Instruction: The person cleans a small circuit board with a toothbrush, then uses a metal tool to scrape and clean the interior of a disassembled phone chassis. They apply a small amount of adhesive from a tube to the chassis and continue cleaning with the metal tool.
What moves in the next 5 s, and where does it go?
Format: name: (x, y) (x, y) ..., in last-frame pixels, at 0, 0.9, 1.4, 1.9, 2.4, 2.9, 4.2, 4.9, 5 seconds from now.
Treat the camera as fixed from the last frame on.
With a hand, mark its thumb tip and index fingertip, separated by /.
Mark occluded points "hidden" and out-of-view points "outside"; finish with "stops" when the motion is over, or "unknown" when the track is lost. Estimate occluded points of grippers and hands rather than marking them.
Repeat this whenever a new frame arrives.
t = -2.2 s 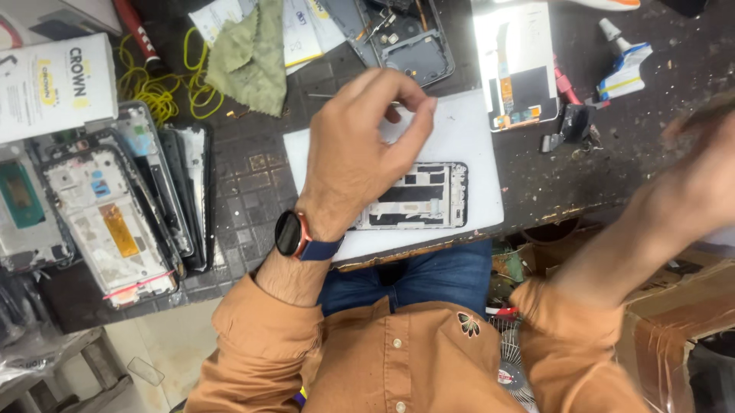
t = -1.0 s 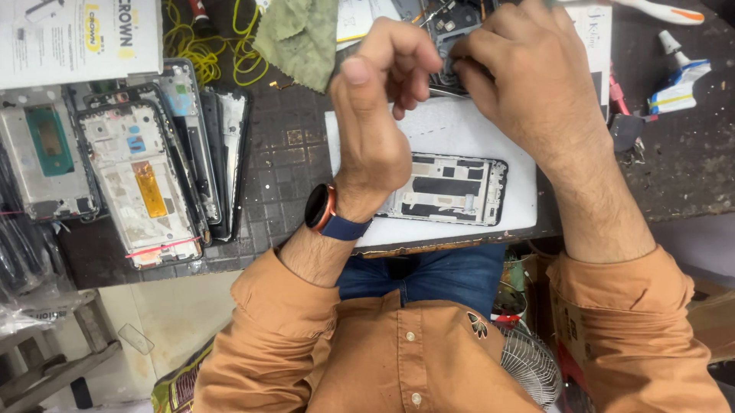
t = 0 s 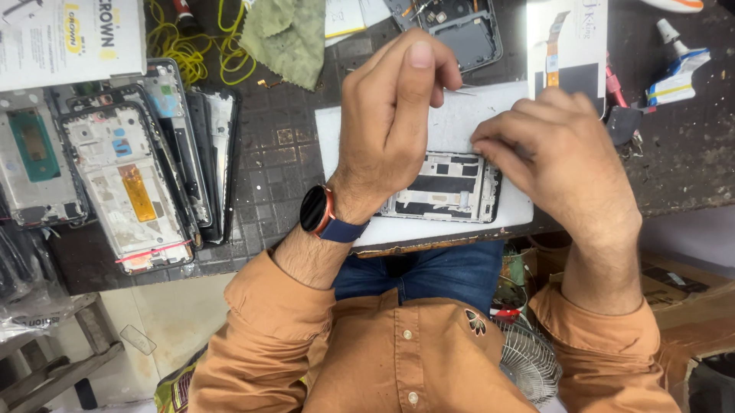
metal tweezers: (462, 93) (462, 93) (462, 93) (462, 93) (434, 80) (524, 122) (338, 248) (343, 262) (345, 260)
white and blue adhesive tube: (676, 78) (688, 58) stops
left hand: (421, 49)/(446, 89) (439, 50)/(452, 91) (448, 49)/(451, 86) (382, 33)/(390, 46) (419, 95)/(413, 83) (485, 99)/(505, 94) (469, 101)/(498, 68) (473, 97)/(496, 71) (476, 97)/(496, 73)
right hand: (473, 148)/(481, 137) (663, 59)/(688, 51) (713, 44)/(691, 38) (672, 63)/(673, 45) (670, 58)/(670, 48) (536, 136)/(560, 118) (338, 251)/(358, 196) stops

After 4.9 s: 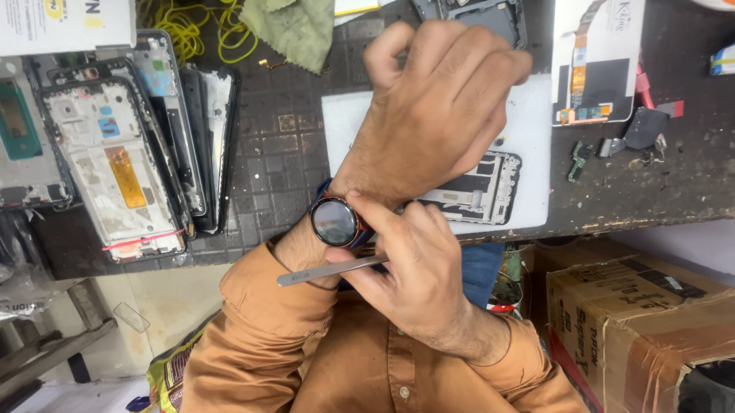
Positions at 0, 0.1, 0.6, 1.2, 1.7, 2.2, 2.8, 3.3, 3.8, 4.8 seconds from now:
metal tweezers: (339, 268) (341, 267) (338, 252) (604, 243) (602, 199) (605, 161) (608, 163) (610, 168) (611, 167) (610, 184)
left hand: (494, 89)/(525, 61) (497, 89)/(525, 64) (497, 91)/(527, 65) (515, 117)/(516, 96) (506, 151)/(493, 144) (498, 155)/(493, 145) (496, 153)/(490, 143) (501, 155)/(493, 145) (502, 153)/(490, 147) (506, 153)/(489, 150)
right hand: (329, 252)/(359, 193) (330, 253)/(360, 192) (343, 254)/(364, 193) (589, 245)/(609, 225) (567, 182)/(585, 185) (568, 154)/(577, 162) (571, 154)/(580, 165) (570, 156)/(580, 168) (571, 154)/(581, 167) (569, 164)/(580, 172)

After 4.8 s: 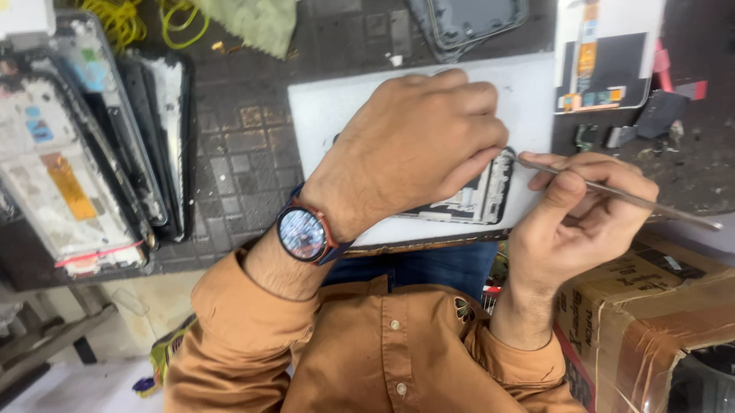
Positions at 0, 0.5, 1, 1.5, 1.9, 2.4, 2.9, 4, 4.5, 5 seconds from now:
metal tweezers: (618, 194) (616, 197) (604, 204) (537, 234) (577, 225) (596, 219) (596, 216) (596, 217) (598, 213) (603, 206)
right hand: (571, 169)/(583, 172) (571, 172)/(586, 178) (572, 180)/(585, 181) (522, 197)/(543, 205) (546, 193)/(569, 201) (558, 190)/(577, 200) (560, 184)/(577, 200) (562, 183)/(574, 201) (565, 182)/(575, 199) (564, 174)/(579, 194)

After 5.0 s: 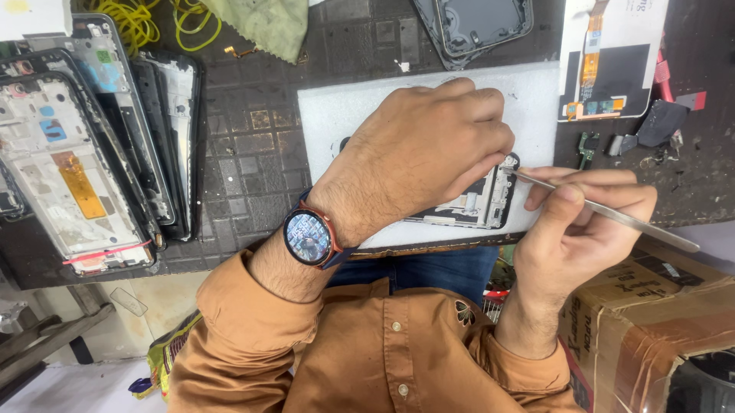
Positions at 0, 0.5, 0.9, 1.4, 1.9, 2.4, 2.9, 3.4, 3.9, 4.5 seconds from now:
metal tweezers: (603, 210) (584, 226) (563, 235) (562, 235) (556, 235) (572, 239) (562, 232) (559, 234) (578, 240) hidden
right hand: (566, 178)/(580, 198) (553, 195)/(569, 205) (539, 201)/(561, 211) (536, 207)/(565, 207) (533, 205)/(561, 211) (552, 202)/(574, 212) (540, 200)/(567, 206) (534, 202)/(560, 209) (559, 206)/(580, 213) outside

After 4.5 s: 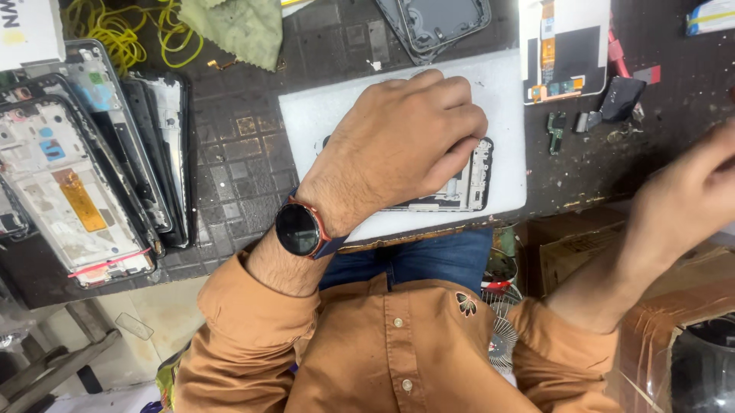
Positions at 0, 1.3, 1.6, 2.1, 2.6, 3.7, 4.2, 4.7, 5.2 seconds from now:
small green circuit board: (556, 131) (479, 178) (475, 167) (473, 166) (500, 168) (588, 111) stops
white and blue adhesive tube: (712, 16) (712, 16) (712, 16) (712, 16) (712, 16) hidden (560, 179) (554, 175) (554, 181)
left hand: (472, 143)/(465, 135) (462, 144)/(456, 139) (463, 143)/(461, 133) (465, 142)/(451, 133) (458, 135)/(450, 126) (470, 119)/(448, 123) (522, 142)/(477, 124) (507, 149)/(470, 132) (465, 100)/(435, 104)
right hand: (734, 133)/(722, 116) (489, 186)/(489, 180) (488, 174)/(486, 162) (487, 169)/(483, 168) (512, 161)/(512, 154) (704, 51)/(695, 55) (522, 190)/(522, 151) (551, 180)/(526, 169) (556, 175)/(546, 168)

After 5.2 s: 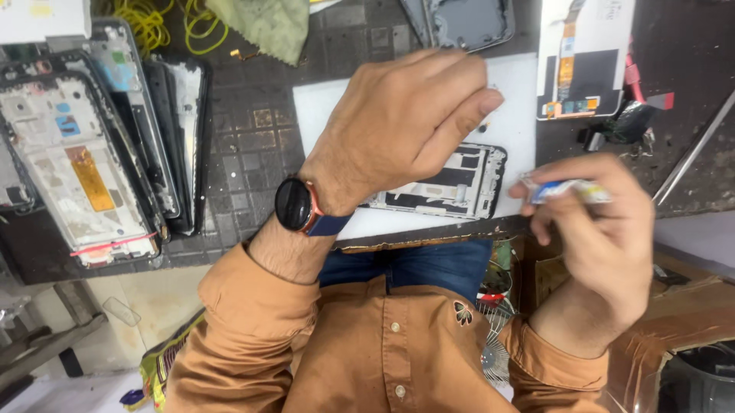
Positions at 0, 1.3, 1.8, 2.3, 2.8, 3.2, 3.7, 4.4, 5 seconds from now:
white and blue adhesive tube: (565, 190) (546, 157) (599, 148) (668, 136) (602, 129) (595, 130) stops
small white tube cap: hidden hidden hidden (508, 97) (518, 112) stops
left hand: (493, 101)/(461, 104) (509, 113)/(470, 112) (501, 104)/(464, 101) (505, 104)/(491, 84) (508, 114)/(509, 93) (504, 114)/(506, 94) (504, 114)/(503, 93) (479, 109)/(496, 97) (486, 118)/(499, 100)
right hand: (566, 185)/(555, 178) (531, 148)/(517, 151) outside (656, 132)/(622, 131) (613, 132)/(571, 139) (605, 131)/(562, 138) stops

